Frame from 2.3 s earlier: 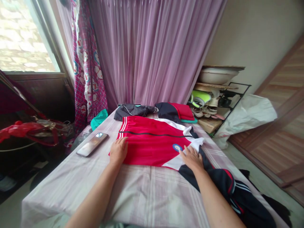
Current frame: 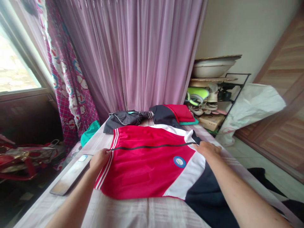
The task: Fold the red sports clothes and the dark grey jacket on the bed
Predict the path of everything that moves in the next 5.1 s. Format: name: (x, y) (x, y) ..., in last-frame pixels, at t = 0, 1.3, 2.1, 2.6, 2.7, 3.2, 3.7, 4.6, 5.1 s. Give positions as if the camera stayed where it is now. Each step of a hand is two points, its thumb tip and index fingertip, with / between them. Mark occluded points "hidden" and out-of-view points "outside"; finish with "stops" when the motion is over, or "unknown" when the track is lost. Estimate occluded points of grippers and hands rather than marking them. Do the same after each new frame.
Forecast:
left hand: (110, 151)/(109, 152) (119, 145)/(119, 145) (114, 142)/(115, 140) (118, 143)/(118, 138) (125, 144)/(126, 141) (132, 151)/(134, 145) (138, 157)/(141, 150) (138, 158)/(141, 150) (135, 161)/(138, 155)
right hand: (193, 143)/(199, 146) (171, 147)/(172, 140) (171, 150)/(172, 143) (171, 148)/(171, 142) (167, 144)/(167, 139) (149, 127)/(148, 125) (141, 124)/(138, 122) (158, 147)/(157, 140) (175, 156)/(176, 147)

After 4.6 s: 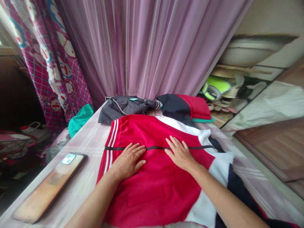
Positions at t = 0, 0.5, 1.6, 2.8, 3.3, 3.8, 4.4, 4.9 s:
red, white and navy track jacket: (159, 161) (166, 162) (169, 165) (169, 171) (165, 168) stops
left hand: (145, 162)/(148, 150) (143, 168)/(145, 158) (119, 184)/(120, 179) (87, 206)/(105, 199) (125, 177)/(135, 168) (136, 180)/(136, 168) stops
right hand: (168, 147)/(167, 137) (192, 162)/(191, 149) (199, 193)/(192, 194) (199, 216)/(199, 223) (198, 204)/(195, 214) (198, 203)/(194, 212) (199, 204)/(193, 210) (202, 198)/(193, 200)

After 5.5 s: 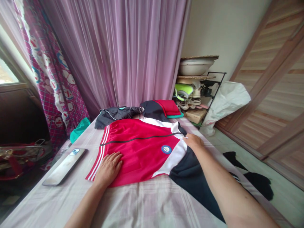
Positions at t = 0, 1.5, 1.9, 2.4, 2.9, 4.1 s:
right hand: (183, 137)/(185, 137) (168, 118)/(168, 119) (170, 119)/(171, 118) (180, 129)/(179, 126) (200, 159)/(207, 163) (199, 162)/(197, 153)

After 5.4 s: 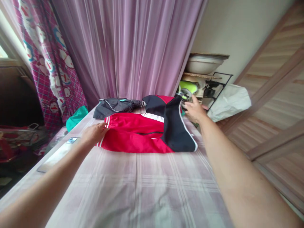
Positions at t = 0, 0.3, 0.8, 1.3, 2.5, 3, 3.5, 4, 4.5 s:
red, white and navy track jacket: (145, 134) (146, 135) (147, 140) (145, 145) (147, 147) (145, 147) (146, 146) (148, 147) (144, 146)
left hand: (109, 128)/(108, 127) (105, 138)/(101, 141) (96, 139)/(94, 143) unknown
right hand: (183, 104)/(190, 97) (189, 141)/(191, 146) (197, 143)/(196, 143) (192, 147)/(188, 141) (177, 125)/(180, 126) (156, 124)/(154, 123) (165, 165)/(160, 154) (185, 160)/(176, 156) (187, 160)/(180, 157)

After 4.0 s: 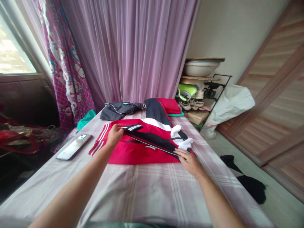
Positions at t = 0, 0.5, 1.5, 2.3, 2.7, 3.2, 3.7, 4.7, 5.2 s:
red, white and navy track jacket: (146, 142) (143, 142) (143, 141) (143, 141) (142, 140) (142, 141) (141, 141) (143, 149) (144, 150)
left hand: (123, 129)/(124, 126) (109, 143)/(110, 136) (126, 150)/(126, 142) (124, 152)/(124, 143) (124, 151)/(124, 143) (124, 151)/(124, 143) (100, 160)/(108, 152) (111, 152)/(110, 152) (129, 150)/(130, 142)
right hand: (180, 156)/(173, 152) (182, 155)/(176, 153) (136, 149)/(137, 142) (187, 152)/(188, 155) (191, 148)/(186, 147) (170, 154)/(170, 144) (180, 156)/(173, 153) (165, 144)/(162, 144) (153, 145)/(152, 140)

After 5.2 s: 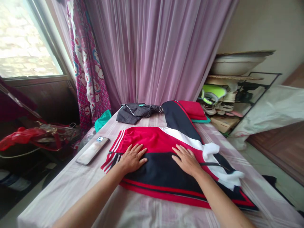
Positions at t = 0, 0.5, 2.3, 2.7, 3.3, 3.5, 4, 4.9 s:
red, white and navy track jacket: (164, 161) (163, 162) (168, 164) (165, 167) (167, 167) (172, 169) (172, 169) (167, 168)
left hand: (147, 160)/(148, 149) (146, 160)/(146, 148) (127, 138)/(128, 140) unknown
right hand: (174, 156)/(172, 149) (175, 151)/(176, 146) (201, 127)/(202, 128) (201, 151)/(203, 155) (198, 157)/(192, 153) (198, 157)/(192, 153) (200, 160)/(194, 160) (206, 155)/(203, 157)

